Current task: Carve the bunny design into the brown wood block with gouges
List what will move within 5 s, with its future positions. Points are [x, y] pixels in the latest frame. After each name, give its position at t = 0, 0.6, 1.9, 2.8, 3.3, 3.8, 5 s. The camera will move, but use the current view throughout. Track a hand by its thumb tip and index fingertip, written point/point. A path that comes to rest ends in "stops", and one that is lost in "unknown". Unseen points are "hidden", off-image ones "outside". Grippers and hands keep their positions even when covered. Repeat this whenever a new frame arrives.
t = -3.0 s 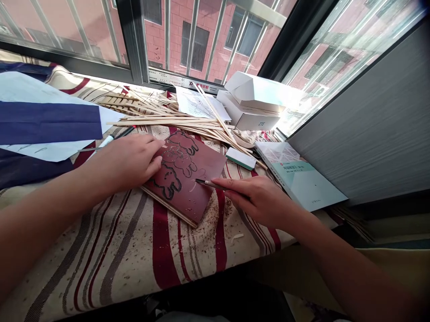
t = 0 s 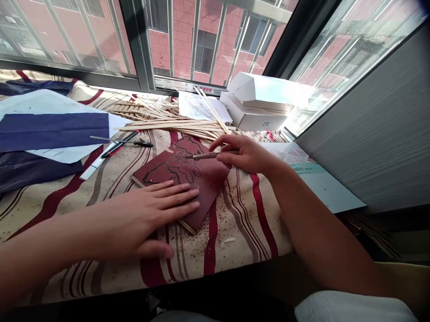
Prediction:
wooden-handled carving knife: [207, 156] [206, 162] [195, 158] stops
thin black-handled gouge: [124, 141] [131, 144] [230, 183] [220, 187] [223, 192] [209, 198] [198, 161]
left hand: [166, 234]/[191, 192] [131, 146]/[132, 144] [176, 165]/[179, 153] unknown
right hand: [215, 159]/[210, 154] [212, 165]/[205, 159] [238, 181]/[228, 186] [228, 189]/[217, 186] [236, 199]/[220, 191] [232, 209]/[211, 196] [255, 169]/[255, 172]

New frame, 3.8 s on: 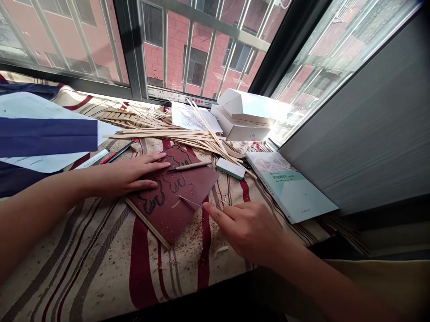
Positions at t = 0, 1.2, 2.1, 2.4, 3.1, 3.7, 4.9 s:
thin black-handled gouge: [203, 207] [187, 171] stops
thin black-handled gouge: hidden hidden [256, 161] [266, 162] [167, 174] [215, 204] [213, 189]
left hand: [157, 181]/[169, 165] [170, 189]/[183, 180] [170, 190]/[182, 182] [177, 184]/[190, 168] [186, 187]/[195, 186] [174, 184]/[183, 171] [173, 178]/[182, 170]
right hand: [225, 217]/[204, 204] [245, 177]/[245, 180] [257, 155]/[255, 157] [279, 142]/[280, 142] [183, 189]/[178, 174] [224, 203]/[206, 205] [217, 188]/[212, 193]

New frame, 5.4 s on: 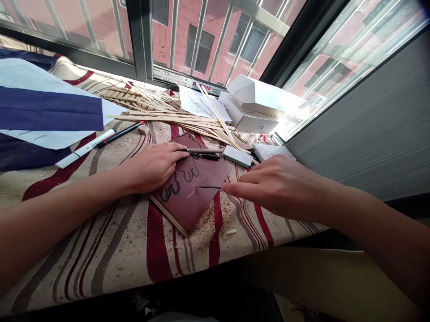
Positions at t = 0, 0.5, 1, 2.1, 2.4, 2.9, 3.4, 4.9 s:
thin black-handled gouge: [225, 189] [228, 194] [221, 194] [215, 196] [214, 197] [211, 199] [210, 199] [207, 164]
left hand: [176, 162]/[188, 155] [193, 211]/[192, 191] [205, 241]/[203, 213] [210, 239]/[202, 208] [219, 241]/[203, 204] [214, 243]/[201, 204] stops
right hand: [244, 180]/[238, 195] [236, 198]/[224, 197] [237, 197]/[228, 201] unknown

